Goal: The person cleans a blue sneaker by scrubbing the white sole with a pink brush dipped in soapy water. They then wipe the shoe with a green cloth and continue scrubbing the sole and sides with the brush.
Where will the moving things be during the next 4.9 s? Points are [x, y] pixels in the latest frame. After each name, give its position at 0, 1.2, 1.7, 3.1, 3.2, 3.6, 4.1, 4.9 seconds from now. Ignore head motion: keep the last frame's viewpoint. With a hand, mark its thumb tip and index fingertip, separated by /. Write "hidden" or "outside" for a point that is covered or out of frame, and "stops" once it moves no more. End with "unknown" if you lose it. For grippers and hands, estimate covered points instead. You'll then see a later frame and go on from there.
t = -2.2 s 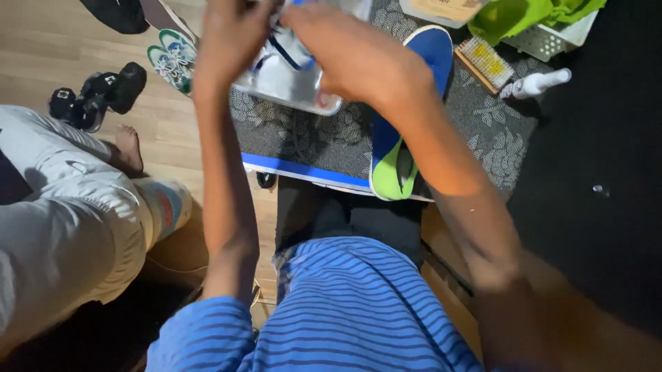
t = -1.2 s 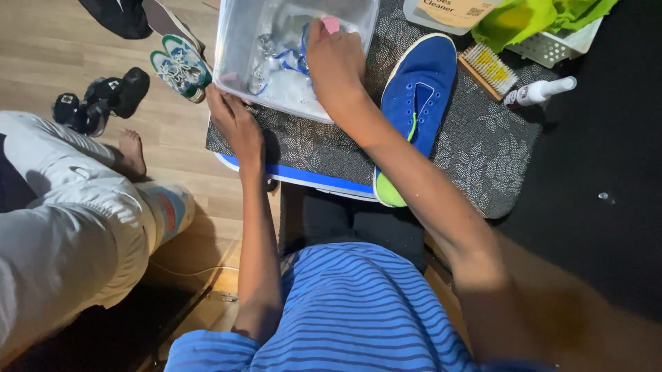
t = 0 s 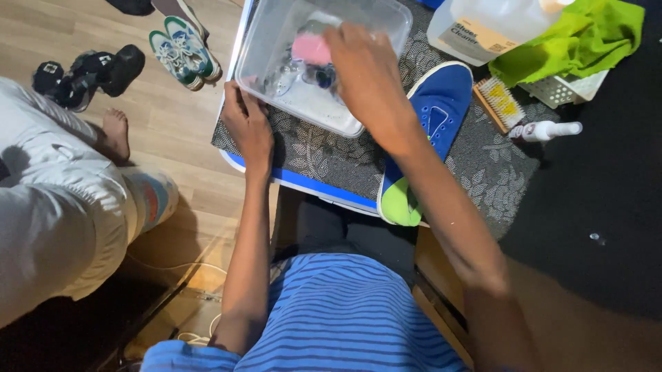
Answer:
pink scrub brush: [316, 49] [324, 69] [324, 63] [413, 115] [424, 103] [458, 159] [439, 255] [457, 241]
blue sneaker with green heel: [428, 134] [428, 134] [428, 134] [428, 134] [428, 134] [417, 140] [392, 145] [407, 151]
left hand: [243, 86]/[256, 84] [242, 88]/[256, 92] [241, 86]/[255, 89] [339, 182]/[324, 172] [413, 246]/[402, 223] [398, 213]/[388, 170] [348, 184]/[339, 153] [363, 181]/[375, 167]
right hand: [353, 72]/[330, 42] [355, 91]/[341, 75] [351, 85]/[340, 74] [417, 124]/[416, 103] [421, 120]/[426, 94] [477, 179]/[462, 153] [448, 272]/[442, 253] [465, 252]/[461, 234]

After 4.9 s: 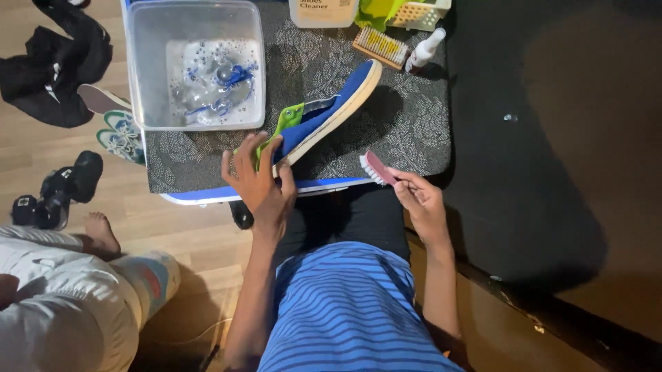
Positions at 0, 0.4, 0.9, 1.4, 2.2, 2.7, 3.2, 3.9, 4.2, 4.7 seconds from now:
pink scrub brush: [387, 175] [394, 140] [405, 101] [390, 121] [405, 104] [407, 106] [416, 97] [403, 108] [411, 92] [409, 99]
left hand: [281, 159]/[282, 141] [297, 148]/[311, 122] [314, 139]/[336, 116] [320, 133]/[333, 115] [320, 139]/[330, 118] [317, 141]/[333, 116] [317, 140]/[332, 118] [318, 140]/[332, 116] [316, 140]/[331, 118] [317, 145]/[332, 118]
right hand: [395, 180]/[389, 168] [403, 148]/[397, 134] [408, 109]/[405, 93] [389, 125]/[389, 114] [407, 112]/[408, 100] [403, 111]/[406, 111] [425, 104]/[419, 93] [406, 115]/[406, 101] [410, 100]/[408, 88] [417, 109]/[413, 96]

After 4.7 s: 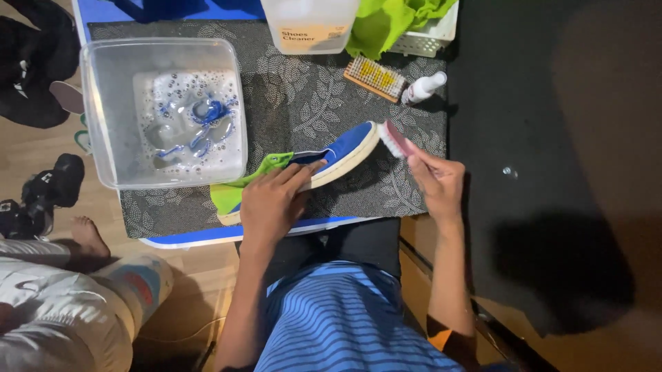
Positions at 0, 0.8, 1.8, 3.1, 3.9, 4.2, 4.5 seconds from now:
pink scrub brush: [403, 146] [395, 160] [368, 178] [394, 146] [398, 137] [386, 149] [379, 148]
right hand: [412, 158]/[408, 142] [395, 171]/[400, 152] [370, 193]/[374, 174] [402, 152]/[391, 138] [401, 160]/[400, 131] [394, 136]/[383, 142] [377, 136]/[385, 168]

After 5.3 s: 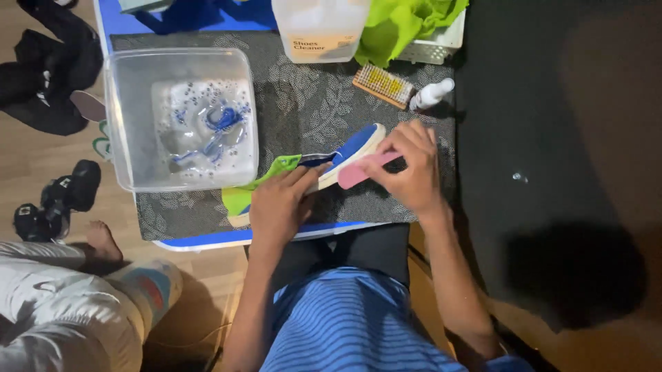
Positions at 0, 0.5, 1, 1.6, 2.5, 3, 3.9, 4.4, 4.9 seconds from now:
pink scrub brush: [367, 167] [393, 129] [395, 134] [393, 147] [358, 186] [392, 146] [399, 136] [369, 168] [385, 146]
right hand: [356, 158]/[382, 158] [396, 131]/[408, 164] [398, 121]/[410, 158] [391, 132]/[404, 159] [359, 176]/[374, 198] [396, 138]/[406, 175] [412, 131]/[419, 168] [367, 157]/[392, 194] [397, 140]/[409, 170]

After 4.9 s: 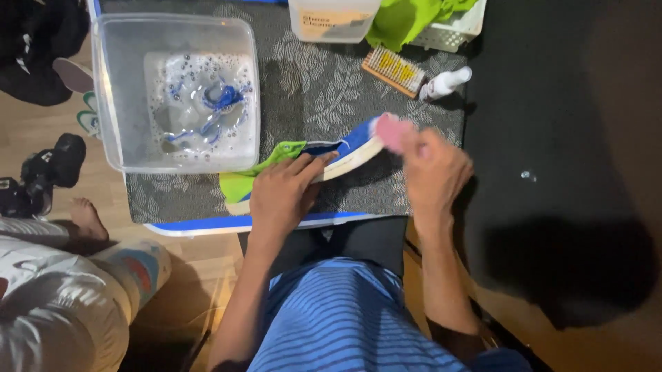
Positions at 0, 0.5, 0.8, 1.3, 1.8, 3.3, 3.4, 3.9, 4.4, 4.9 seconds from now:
pink scrub brush: [398, 135] [387, 159] [377, 161] [389, 143] [368, 167] [408, 133] [424, 123] [268, 87] [335, 132] [392, 171]
blue sneaker with green heel: [309, 161] [314, 161] [313, 161] [313, 163] [312, 163] [311, 156] [314, 157] [309, 177] [307, 164] [322, 168]
left hand: [316, 181]/[333, 158] [317, 185]/[333, 161] [315, 184]/[333, 159] [316, 184]/[335, 161] [317, 182]/[333, 162] [311, 180]/[326, 154] [311, 183]/[328, 152] [299, 194]/[281, 182] [278, 192]/[254, 182] [293, 199]/[276, 198]
right hand: [411, 130]/[421, 162] [377, 148]/[414, 150] [371, 145]/[396, 145] [390, 121]/[407, 133] [377, 142]/[386, 160] [418, 113]/[425, 131] [433, 108]/[443, 118] [310, 101]/[259, 79] [242, 110]/[234, 122] [391, 182]/[395, 171]

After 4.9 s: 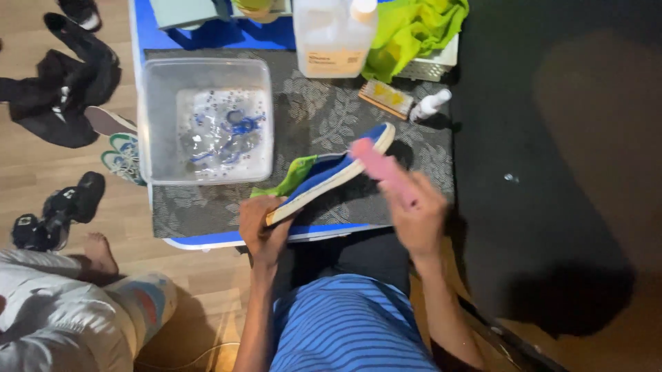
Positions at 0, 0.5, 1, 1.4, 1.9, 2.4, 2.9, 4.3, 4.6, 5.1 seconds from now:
pink scrub brush: [384, 172] [380, 180] [398, 167] [384, 174] [394, 170] [386, 167] [341, 192] [387, 150] [309, 213] [317, 196]
blue sneaker with green heel: [323, 176] [339, 160] [340, 158] [341, 158] [340, 158] [342, 155] [338, 148] [337, 153] [338, 149] [333, 146]
left hand: [297, 205]/[283, 204] [312, 187]/[297, 186] [312, 184]/[297, 186] [310, 184]/[297, 187] [313, 187]/[297, 186] [311, 186]/[299, 187] [310, 182]/[294, 180] [312, 185]/[297, 181] [311, 184]/[295, 178] [308, 188]/[289, 177]
right hand: [384, 182]/[386, 171] [380, 189]/[378, 181] [404, 172]/[399, 187] [386, 183]/[385, 178] [400, 181]/[400, 175] [388, 179]/[393, 157] [339, 200]/[340, 186] [368, 180]/[373, 162] [313, 226]/[311, 204] [312, 200]/[304, 184]

